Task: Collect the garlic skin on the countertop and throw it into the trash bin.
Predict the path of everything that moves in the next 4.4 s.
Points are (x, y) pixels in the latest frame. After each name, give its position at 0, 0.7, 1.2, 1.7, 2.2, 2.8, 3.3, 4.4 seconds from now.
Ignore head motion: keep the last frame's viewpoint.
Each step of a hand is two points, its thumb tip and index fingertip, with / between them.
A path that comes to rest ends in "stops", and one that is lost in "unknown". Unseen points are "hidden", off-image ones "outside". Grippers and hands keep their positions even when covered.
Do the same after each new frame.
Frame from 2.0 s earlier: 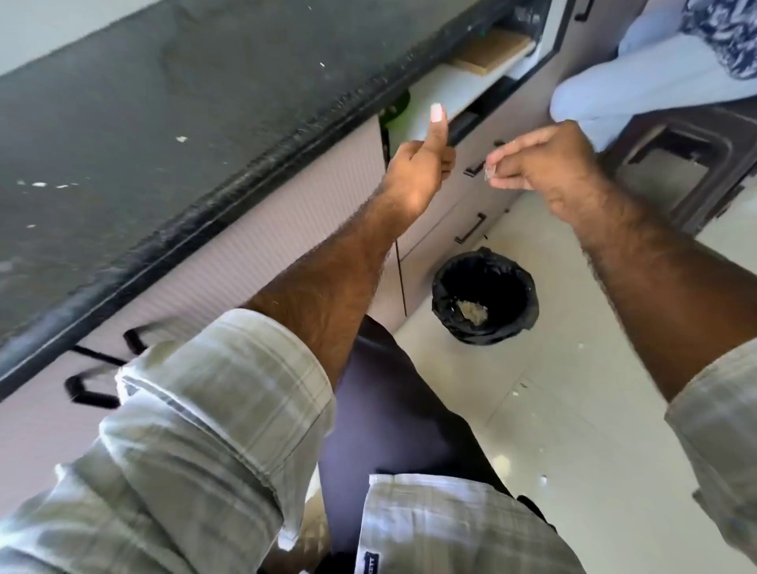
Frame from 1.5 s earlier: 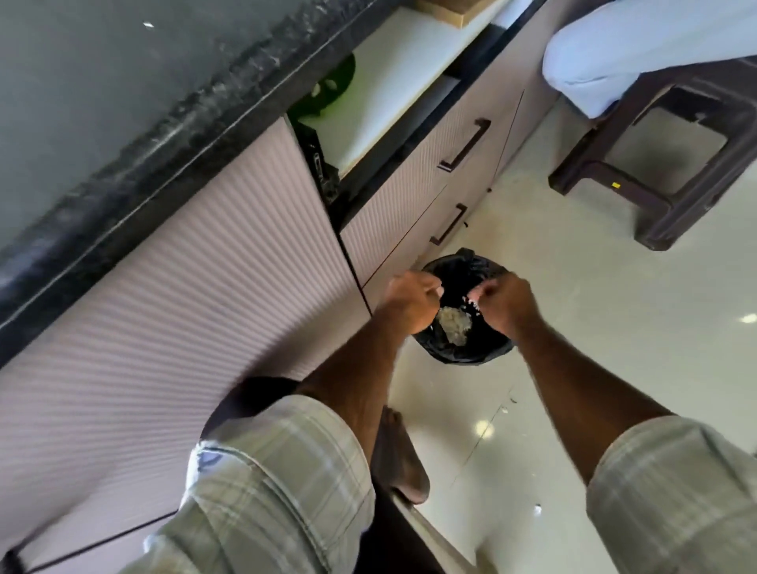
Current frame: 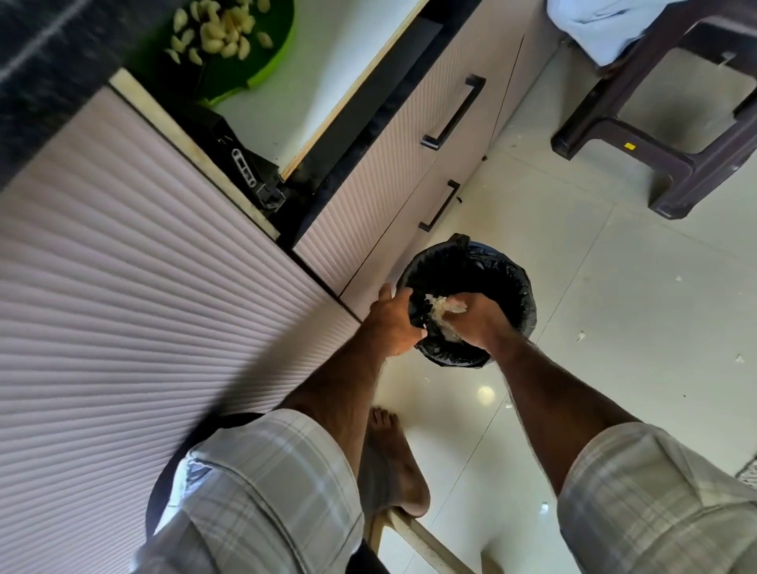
left hand: (424, 332)/(405, 286) (330, 334)/(334, 285) unknown
right hand: (441, 316)/(449, 310) (418, 287)/(417, 263) unknown

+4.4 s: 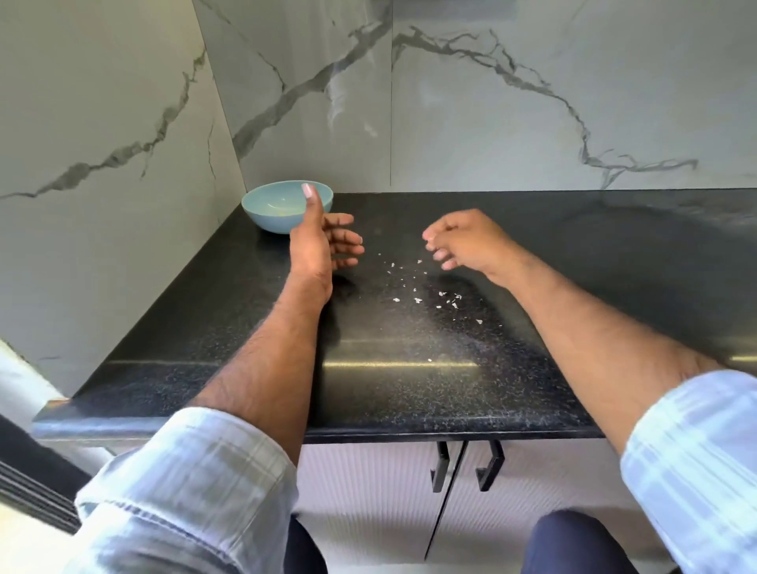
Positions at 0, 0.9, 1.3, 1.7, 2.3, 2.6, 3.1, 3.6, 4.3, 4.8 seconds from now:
bunch of white garlic skin: (442, 298) (445, 311) (450, 308) (425, 296) (397, 281) (401, 283) (401, 283) (399, 285) (407, 309) (703, 343)
left hand: (308, 189)/(354, 225) (354, 192)/(374, 234) (349, 194)/(382, 239) (334, 199)/(371, 238) (328, 197)/(364, 233) (313, 191)/(349, 225) (323, 191)/(358, 228) (324, 191)/(358, 229) (332, 197)/(363, 236) (627, 260)/(644, 313)
right hand: (437, 245)/(427, 245) (439, 303)/(435, 300) (480, 307)/(466, 307) (427, 296)/(413, 294) (407, 275)/(397, 273) (408, 266)/(410, 249) (424, 280)/(411, 280) (408, 282)/(403, 281) (430, 303)/(416, 316) (718, 360)/(720, 344)

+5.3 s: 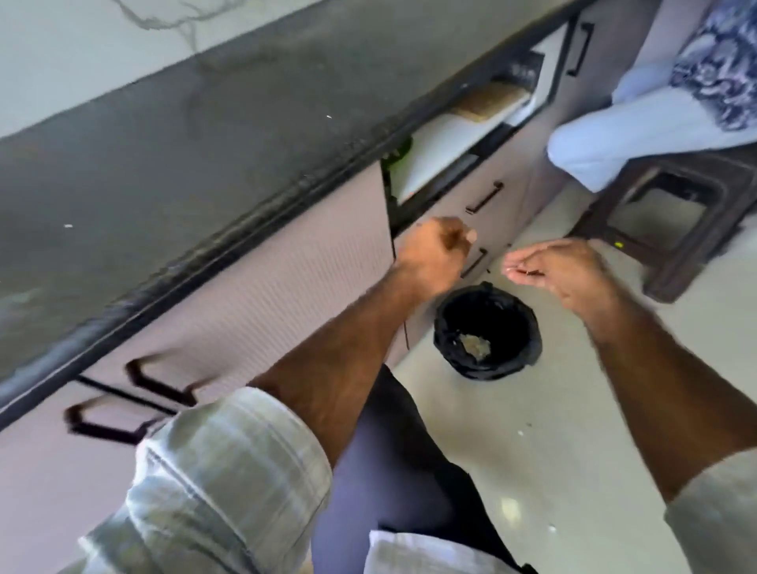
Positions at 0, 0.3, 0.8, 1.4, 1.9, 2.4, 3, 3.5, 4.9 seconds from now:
left hand: (473, 235)/(462, 253) (457, 297)/(469, 295) (440, 328)/(443, 316) (441, 331)/(443, 320) (452, 318)/(446, 296) (359, 243)/(354, 229) outside outside outside
right hand: (525, 271)/(512, 263) (496, 297)/(499, 310) (481, 335)/(485, 323) (474, 346)/(476, 328) (469, 325)/(472, 315) (396, 192)/(394, 188) outside/(65, 228) outside outside

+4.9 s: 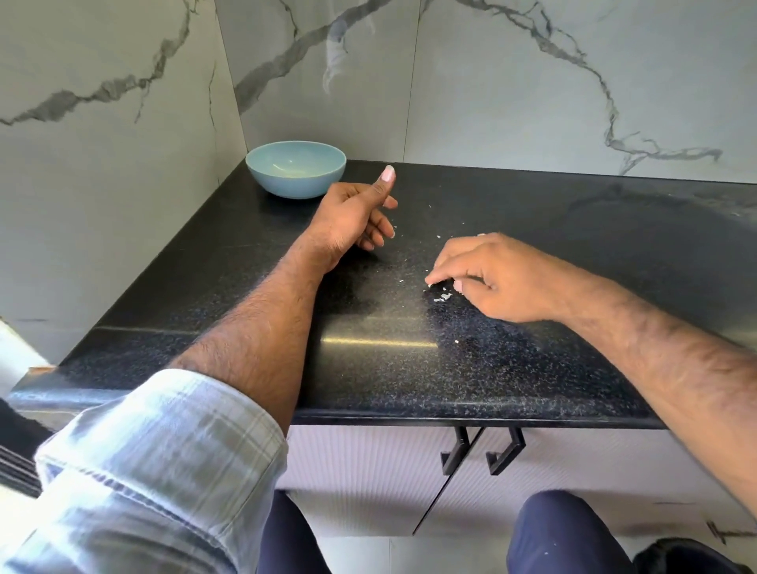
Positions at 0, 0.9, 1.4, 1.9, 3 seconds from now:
bunch of white garlic skin: (444, 295) (555, 320) outside outside hidden
left hand: (389, 167)/(394, 209) (474, 206)/(463, 251) outside outside (685, 565)/outside
right hand: (458, 283)/(425, 285) (560, 334)/(556, 316) outside outside outside

